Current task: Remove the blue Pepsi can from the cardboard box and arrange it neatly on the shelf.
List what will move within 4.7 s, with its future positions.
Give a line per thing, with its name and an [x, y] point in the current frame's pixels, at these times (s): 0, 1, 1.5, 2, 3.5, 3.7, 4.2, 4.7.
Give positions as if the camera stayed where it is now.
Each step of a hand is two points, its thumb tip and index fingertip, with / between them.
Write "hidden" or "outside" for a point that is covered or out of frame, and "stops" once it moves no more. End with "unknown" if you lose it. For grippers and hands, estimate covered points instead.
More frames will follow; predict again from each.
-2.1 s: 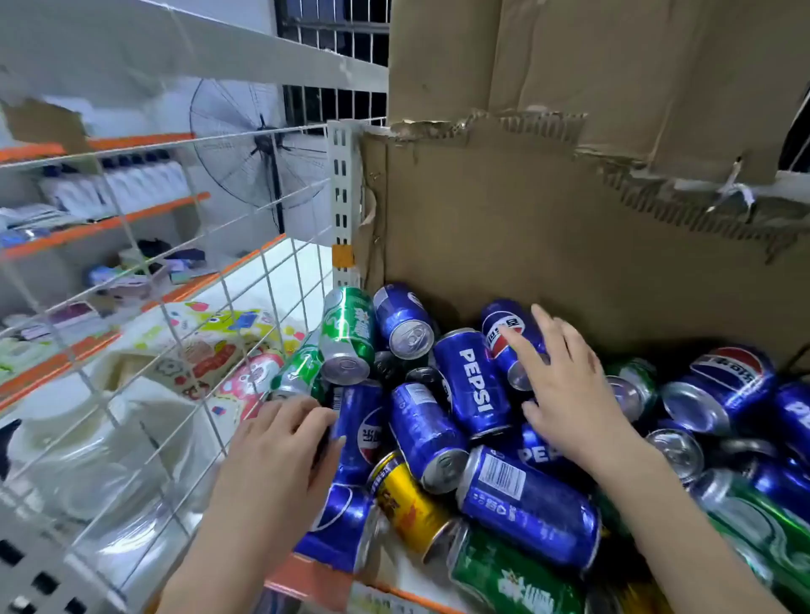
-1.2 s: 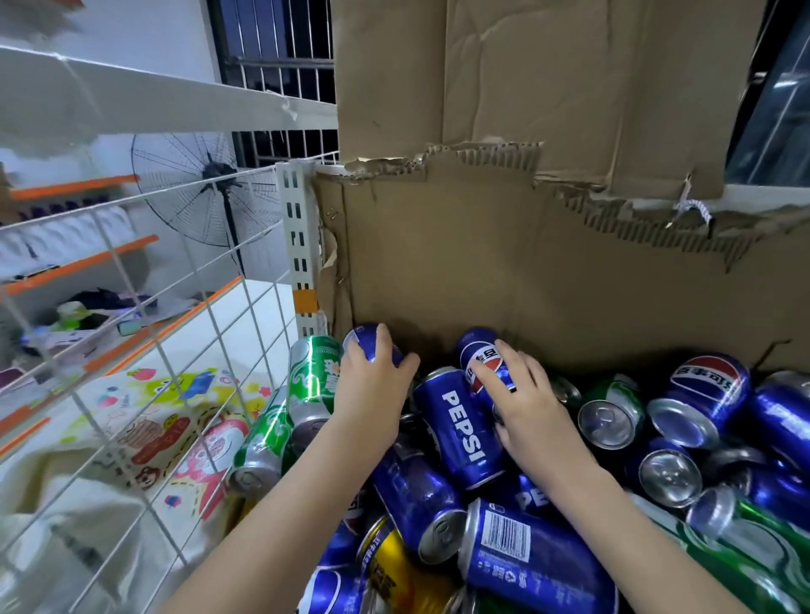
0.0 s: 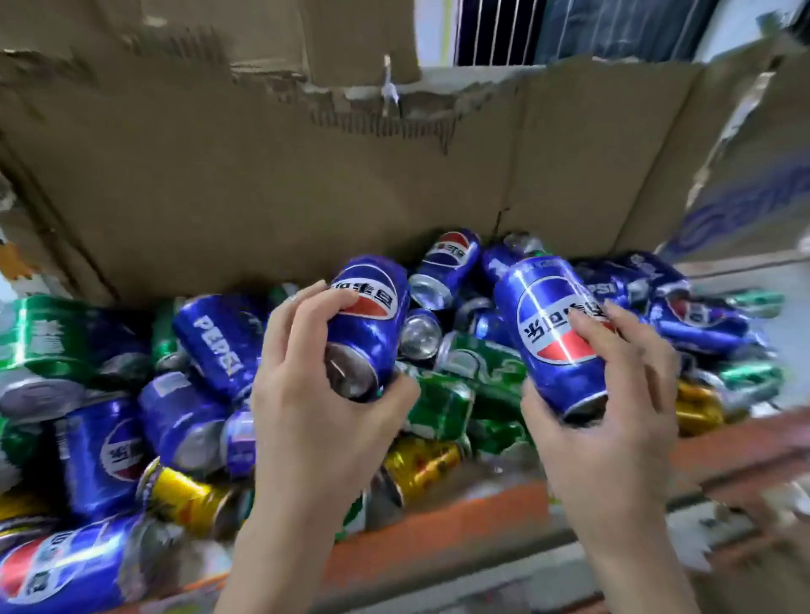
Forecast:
blue Pepsi can: [364, 325] outside outside outside outside outside hidden hidden
blue Pepsi can: [557, 335] outside outside outside outside outside hidden hidden
left hand: [401, 378]/[368, 294] outside outside outside outside outside outside outside
right hand: [527, 386]/[569, 316] outside outside outside outside outside outside [772, 510]/[746, 461]

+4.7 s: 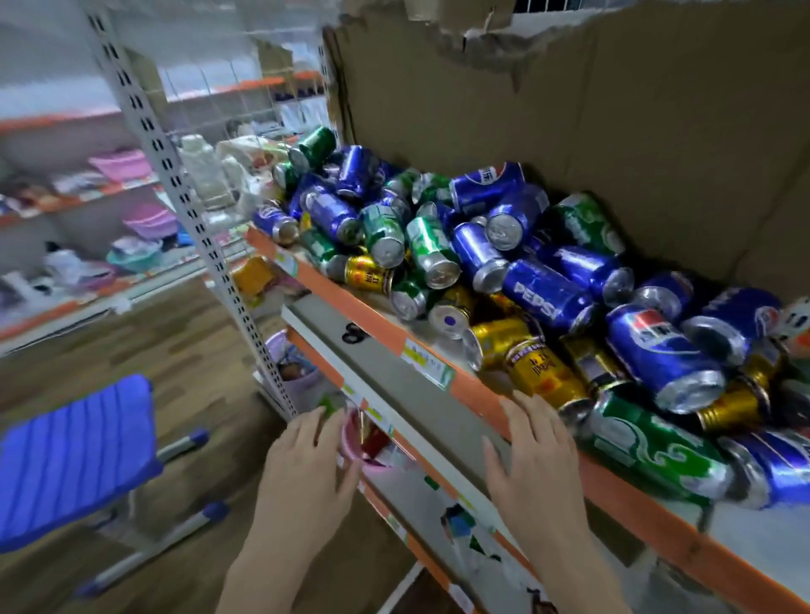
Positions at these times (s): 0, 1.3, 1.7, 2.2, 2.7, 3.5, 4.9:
green Sprite can: [383, 234] [383, 234] [383, 234] [383, 234] [383, 234] [386, 236] [355, 274]
green Sprite can: [433, 251] [433, 251] [433, 251] [433, 251] [433, 251] [434, 246] [398, 344]
left hand: [353, 481]/[339, 429] [267, 307]/[274, 276] [309, 247]/[315, 212] [308, 225]/[323, 178] [333, 238]/[363, 195] [343, 224]/[373, 188] [313, 270]/[335, 226]
right hand: [487, 451]/[503, 407] [331, 282]/[348, 258] [355, 242]/[372, 213] [354, 232]/[376, 183] [359, 230]/[374, 183] [354, 222]/[399, 214] [333, 306]/[369, 280]

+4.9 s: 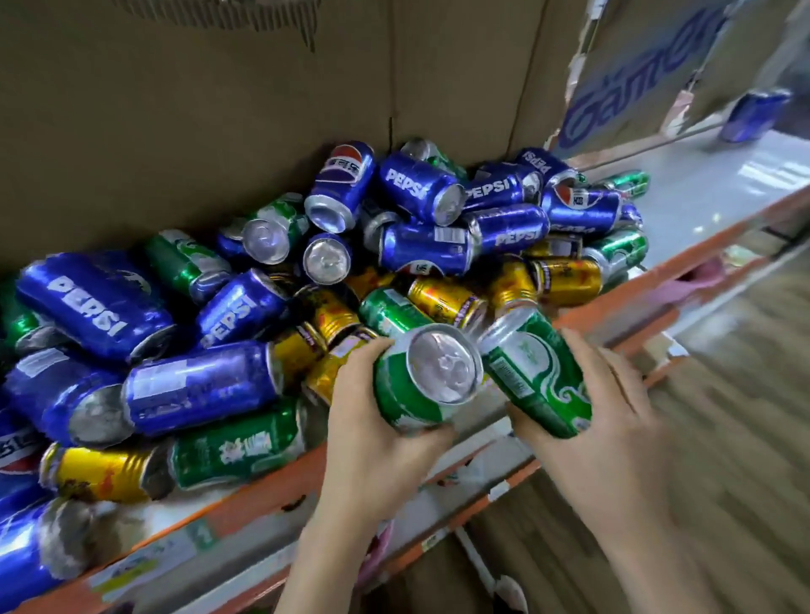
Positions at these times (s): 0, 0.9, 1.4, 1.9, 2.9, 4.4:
green Sprite can: [427, 376] [746, 292] [701, 186] [648, 165] [631, 163] hidden
green Sprite can: [538, 370] outside [773, 207] [689, 155] [664, 143] hidden
left hand: [455, 419]/[417, 342] outside [791, 181]/[766, 149] [710, 156]/[684, 126] [661, 154]/[639, 127] [496, 420]/[448, 402]
right hand: [510, 416]/[560, 332] outside [789, 216]/outside [709, 161]/[712, 130] [674, 136]/[662, 118] [508, 348]/[488, 304]

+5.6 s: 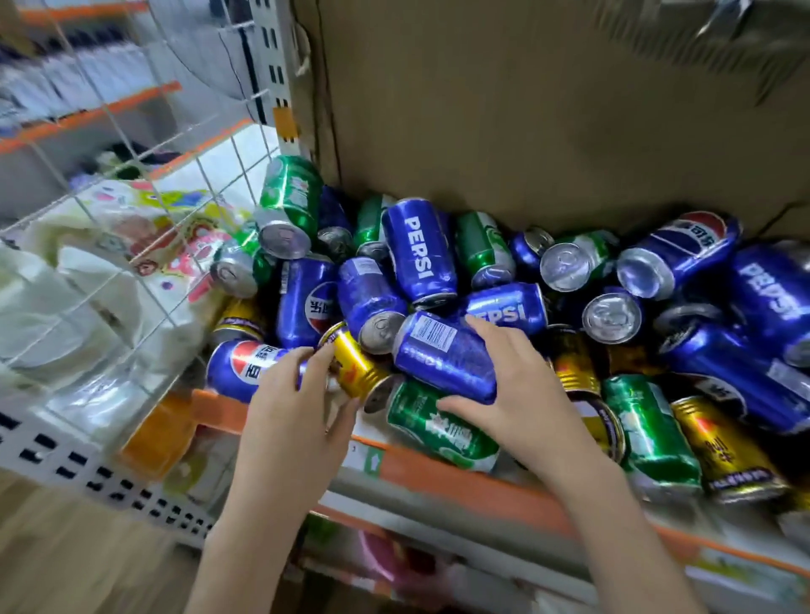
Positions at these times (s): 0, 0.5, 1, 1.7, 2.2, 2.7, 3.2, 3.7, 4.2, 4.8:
blue Pepsi can: [420, 251] [413, 233] [416, 235] [668, 366] outside outside outside outside outside outside
blue Pepsi can: [449, 356] [555, 337] [577, 361] outside outside outside outside outside outside outside
left hand: [352, 406]/[331, 352] [433, 299]/[467, 238] [435, 296]/[464, 250] [720, 436]/[703, 334] outside outside outside outside outside outside
right hand: [434, 400]/[462, 312] [535, 386]/[590, 309] [552, 408]/[613, 342] [745, 470]/outside outside outside outside outside outside outside

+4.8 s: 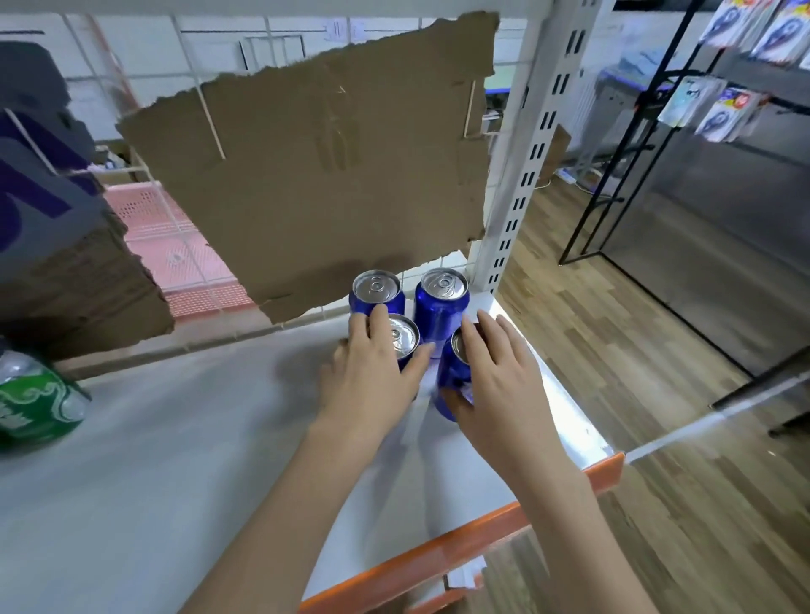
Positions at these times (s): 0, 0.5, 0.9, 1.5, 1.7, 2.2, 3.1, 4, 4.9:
blue Pepsi can: [461, 371] [478, 364] stops
left hand: [431, 338]/[384, 297] [234, 551]/[203, 483] outside unknown
right hand: [455, 394]/[466, 335] [285, 552]/[318, 492] outside unknown

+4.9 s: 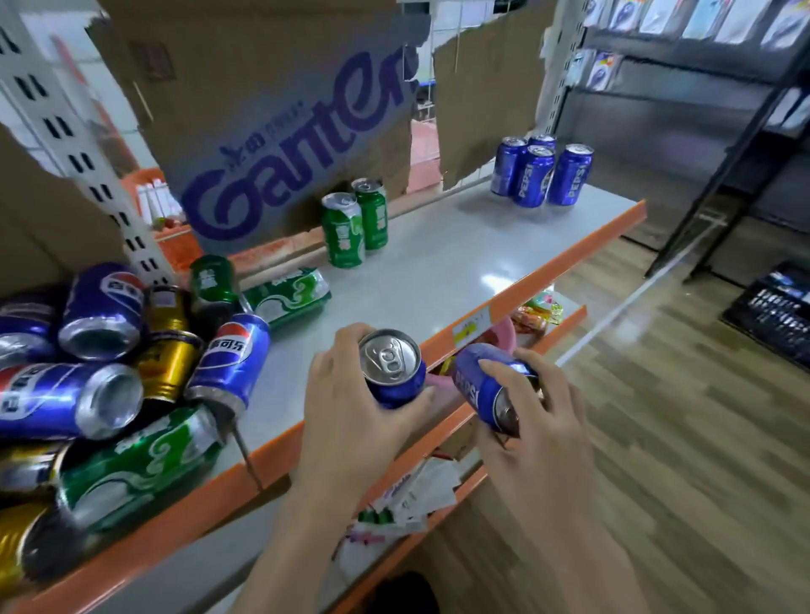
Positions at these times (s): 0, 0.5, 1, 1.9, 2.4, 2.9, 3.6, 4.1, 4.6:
blue Pepsi can: [391, 367] [443, 227] [489, 195] [592, 156] [598, 165] hidden hidden hidden hidden
blue Pepsi can: [495, 386] [531, 228] [561, 180] [614, 159] [635, 157] hidden hidden hidden hidden
blue Pepsi can: [63, 400] [63, 400] [63, 400] [63, 400] [63, 400] [63, 400] [63, 400] [42, 388] [66, 349]
left hand: [448, 393]/[390, 339] [468, 247]/[432, 209] [505, 217]/[478, 184] [589, 176]/[565, 139] [526, 287]/[479, 261] outside outside outside outside
right hand: [480, 428]/[485, 364] [522, 264]/[527, 213] [550, 211]/[559, 167] [595, 186]/[595, 161] [537, 262]/[530, 242] [373, 495]/[344, 428] [51, 451]/[45, 375] outside [12, 407]/[20, 299]

